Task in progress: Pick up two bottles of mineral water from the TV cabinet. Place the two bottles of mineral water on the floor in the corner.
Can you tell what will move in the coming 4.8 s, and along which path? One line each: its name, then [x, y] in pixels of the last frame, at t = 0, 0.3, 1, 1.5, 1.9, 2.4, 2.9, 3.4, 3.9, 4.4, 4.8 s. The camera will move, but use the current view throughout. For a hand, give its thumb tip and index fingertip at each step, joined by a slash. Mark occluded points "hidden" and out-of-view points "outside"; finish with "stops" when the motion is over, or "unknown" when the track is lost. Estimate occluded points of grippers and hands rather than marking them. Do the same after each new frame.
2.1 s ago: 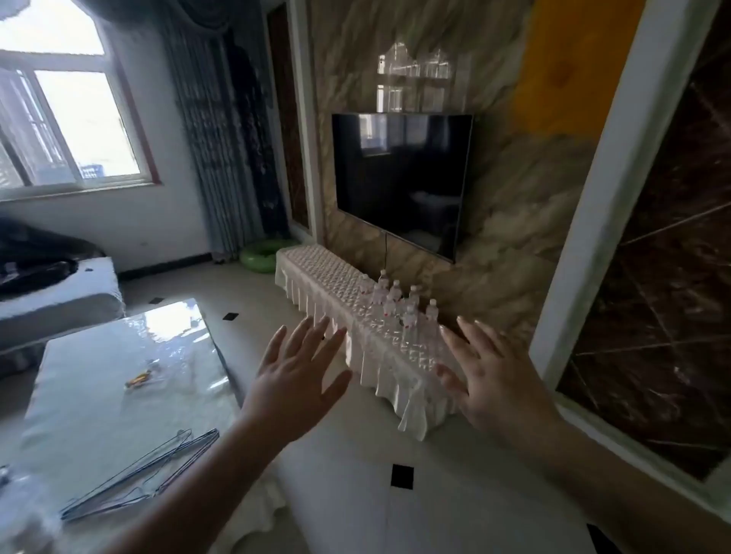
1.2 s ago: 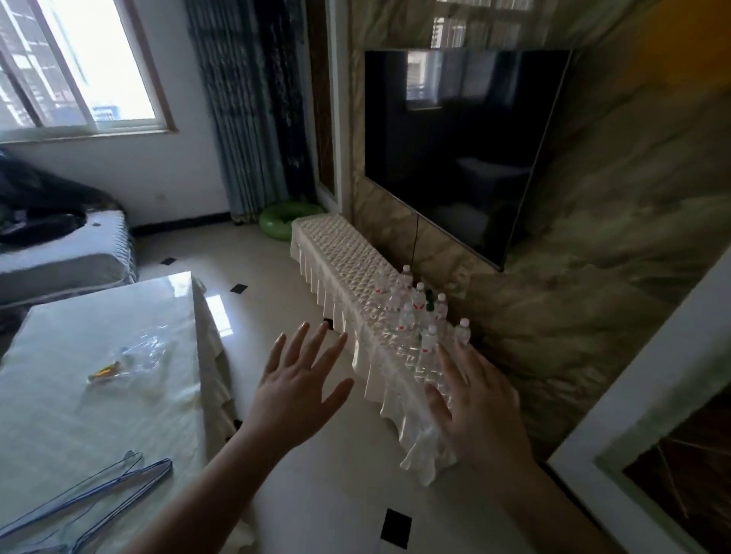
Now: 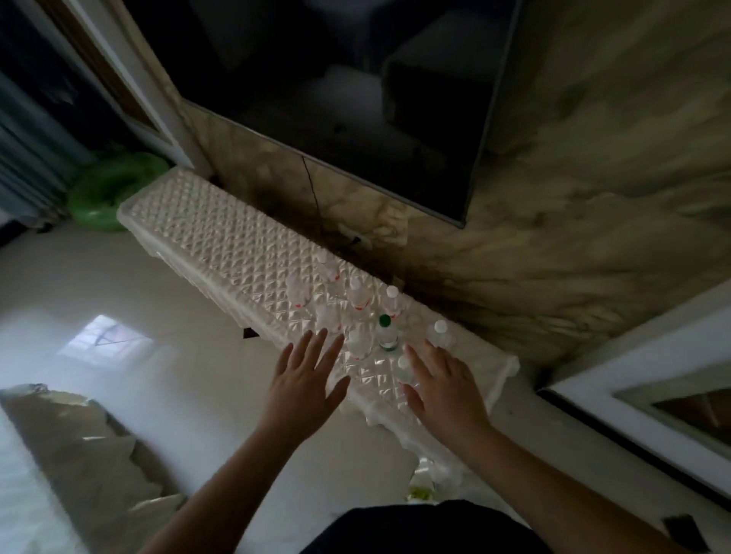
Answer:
clear water bottle with white cap and red label: [359, 339] [359, 339] [359, 339] [354, 339] [344, 352] [277, 347] [122, 373] outside outside outside outside
clear water bottle with white cap and red label: [403, 368] [403, 368] [403, 374] [402, 379] [412, 404] [392, 375] [228, 337] [46, 312] outside outside outside
left hand: [349, 376]/[339, 334] [355, 339]/[354, 305] [346, 339]/[366, 333] [348, 337]/[361, 337] [340, 348]/[345, 340] [271, 337]/[267, 331] [94, 362]/[82, 356] outside outside outside outside
right hand: [403, 384]/[410, 349] [404, 356]/[414, 328] [394, 367]/[398, 345] [392, 378]/[399, 371] [403, 393]/[413, 395] [371, 362]/[381, 359] [188, 338]/[198, 328] outside/[1, 296] outside outside outside

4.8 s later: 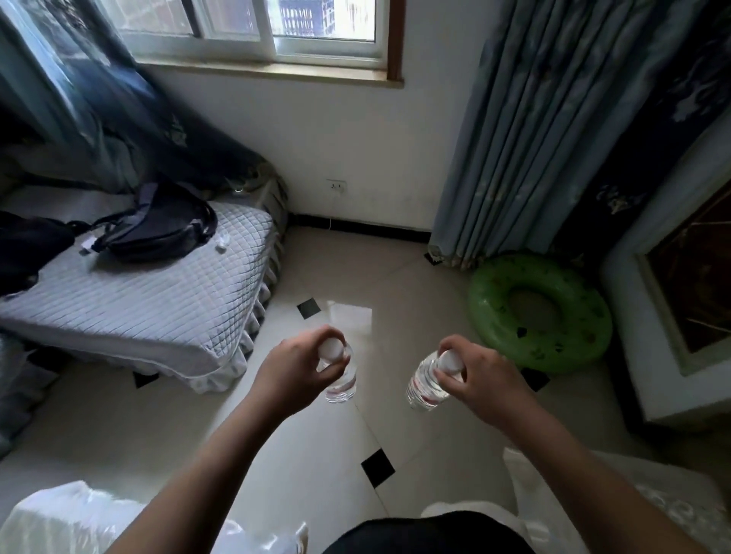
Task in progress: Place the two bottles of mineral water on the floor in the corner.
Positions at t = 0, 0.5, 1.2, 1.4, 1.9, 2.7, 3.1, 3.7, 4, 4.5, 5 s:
clear water bottle with white cap and red label: [337, 371] [339, 240] [332, 160] [324, 145] [337, 150] [360, 200] [360, 226] [362, 229] [364, 229] [365, 223] [364, 222]
clear water bottle with white cap and red label: [433, 380] [399, 251] [378, 168] [371, 159] [378, 156] [384, 201] [378, 227] stops
left hand: [347, 359]/[340, 347] [347, 218]/[340, 212] [332, 136]/[328, 133] [325, 125]/[323, 121] [338, 131]/[338, 129] [361, 188]/[362, 185] [361, 215]/[361, 213] [362, 218]/[362, 216] [364, 218]/[366, 215] [363, 216]/[362, 209] [355, 179]/[353, 176]
right hand: [435, 374]/[442, 358] [399, 234]/[399, 224] [374, 150]/[375, 144] [369, 143]/[370, 139] [374, 138]/[376, 137] [381, 192]/[381, 191] [377, 220]/[377, 218] [377, 219]/[377, 218] [380, 218]/[379, 217] [376, 219]/[378, 215] [367, 183]/[370, 182]

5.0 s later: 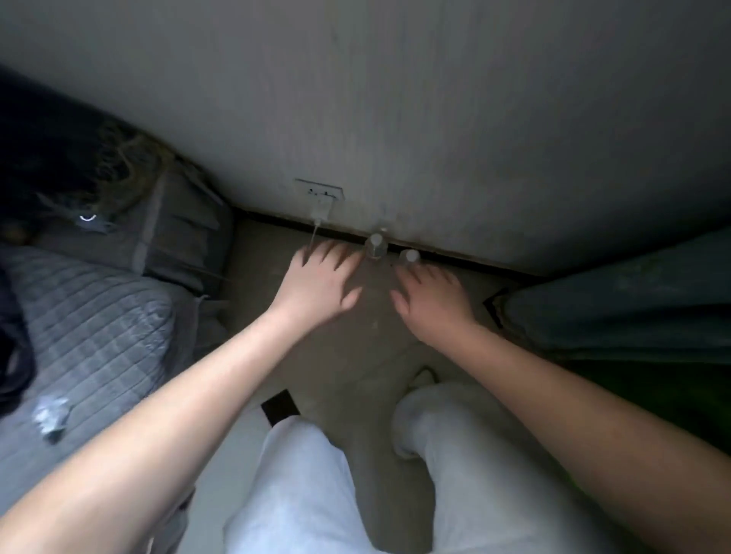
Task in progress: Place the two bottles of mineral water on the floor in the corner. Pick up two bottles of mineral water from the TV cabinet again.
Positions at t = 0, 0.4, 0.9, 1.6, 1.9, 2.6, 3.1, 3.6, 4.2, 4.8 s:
left hand: [358, 290]/[355, 254] [299, 365]/[290, 264] outside unknown
right hand: [395, 290]/[402, 266] [435, 354]/[448, 273] outside unknown

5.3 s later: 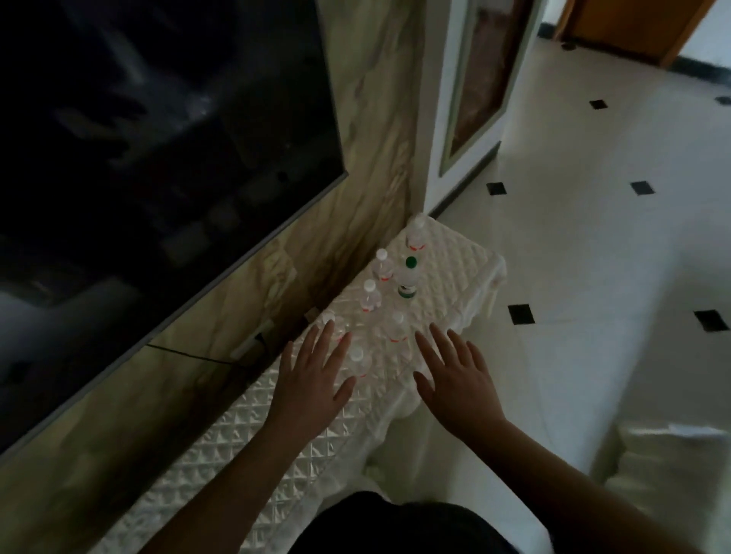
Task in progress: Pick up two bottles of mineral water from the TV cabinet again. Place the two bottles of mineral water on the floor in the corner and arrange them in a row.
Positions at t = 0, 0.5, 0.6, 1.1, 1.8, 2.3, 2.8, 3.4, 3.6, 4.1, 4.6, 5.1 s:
clear water bottle with white cap and red label: [358, 359] [358, 359] [358, 359] [358, 359] [361, 358] [359, 357] [332, 353] outside outside outside hidden hidden
clear water bottle with white cap and red label: [396, 327] [396, 327] [396, 327] [396, 327] [390, 329] [399, 310] [372, 303] [323, 467] outside outside outside hidden
left hand: [354, 376]/[346, 334] [337, 341]/[327, 313] [340, 342]/[330, 312] [366, 362]/[352, 336] [368, 364]/[362, 351] [359, 346]/[355, 352] [342, 341]/[324, 337] outside outside unknown
right hand: [415, 373]/[424, 336] [379, 316]/[379, 284] [378, 315]/[375, 284] [390, 323]/[376, 303] [398, 321]/[383, 319] [398, 306]/[394, 301] [374, 302]/[358, 298] [325, 490]/[303, 491] outside outside unknown

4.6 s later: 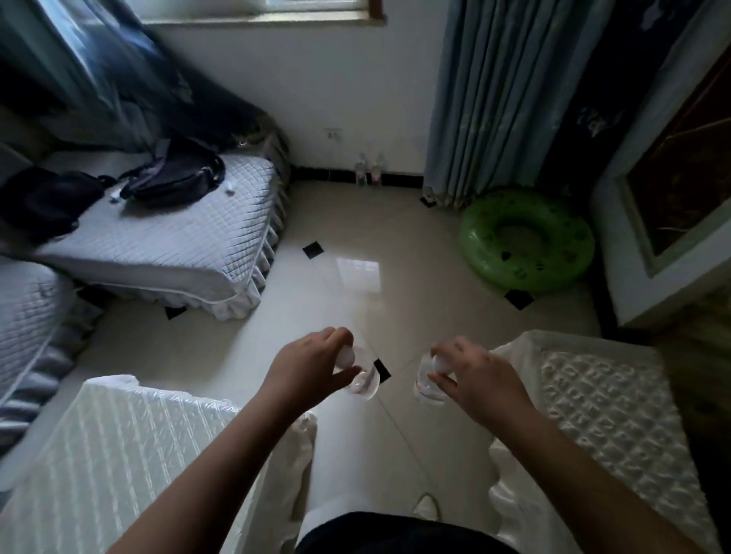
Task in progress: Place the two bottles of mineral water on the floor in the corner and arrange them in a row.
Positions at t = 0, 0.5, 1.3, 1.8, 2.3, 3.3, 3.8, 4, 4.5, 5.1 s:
clear water bottle with white cap and red label: [359, 371] [332, 226] [347, 117] [353, 95] [369, 99] [389, 171] stops
clear water bottle with white cap and red label: [434, 378] [391, 232] [391, 128] [390, 101] [394, 108] [402, 174] stops
left hand: [360, 369]/[346, 349] [335, 212]/[327, 201] [343, 113]/[340, 101] [348, 91]/[351, 82] [362, 94]/[370, 89] [386, 166]/[392, 163] [387, 168]/[392, 167] [388, 167]/[392, 167] [390, 167]/[394, 162] [380, 155]/[379, 151]
right hand: [430, 370]/[432, 352] [387, 217]/[390, 208] [388, 111]/[391, 108] [388, 86]/[392, 83] [394, 96]/[397, 94] [400, 164]/[403, 161] [402, 167]/[403, 165] [401, 166]/[402, 165] [401, 165]/[403, 162] [397, 157]/[401, 155]

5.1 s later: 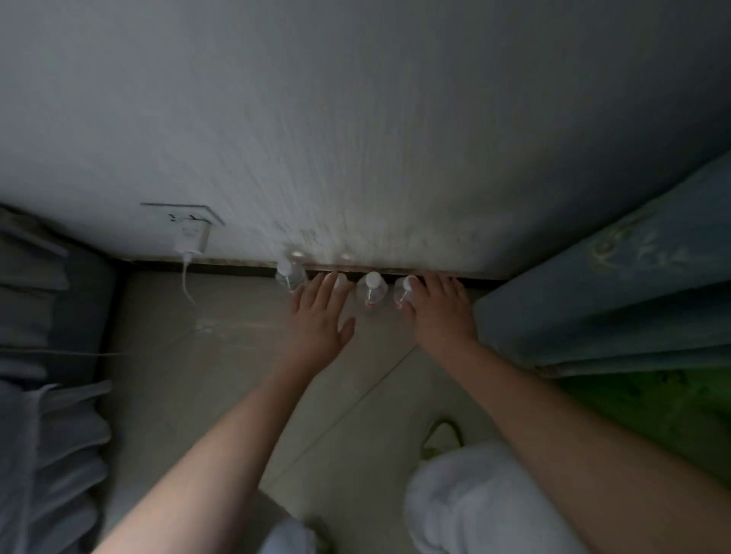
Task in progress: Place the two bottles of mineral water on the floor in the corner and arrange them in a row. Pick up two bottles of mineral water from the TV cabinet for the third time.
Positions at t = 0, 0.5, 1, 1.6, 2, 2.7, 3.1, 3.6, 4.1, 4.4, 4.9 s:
left hand: [351, 320]/[343, 287] [278, 410]/[262, 302] unknown
right hand: [408, 310]/[417, 293] [450, 379]/[457, 268] unknown

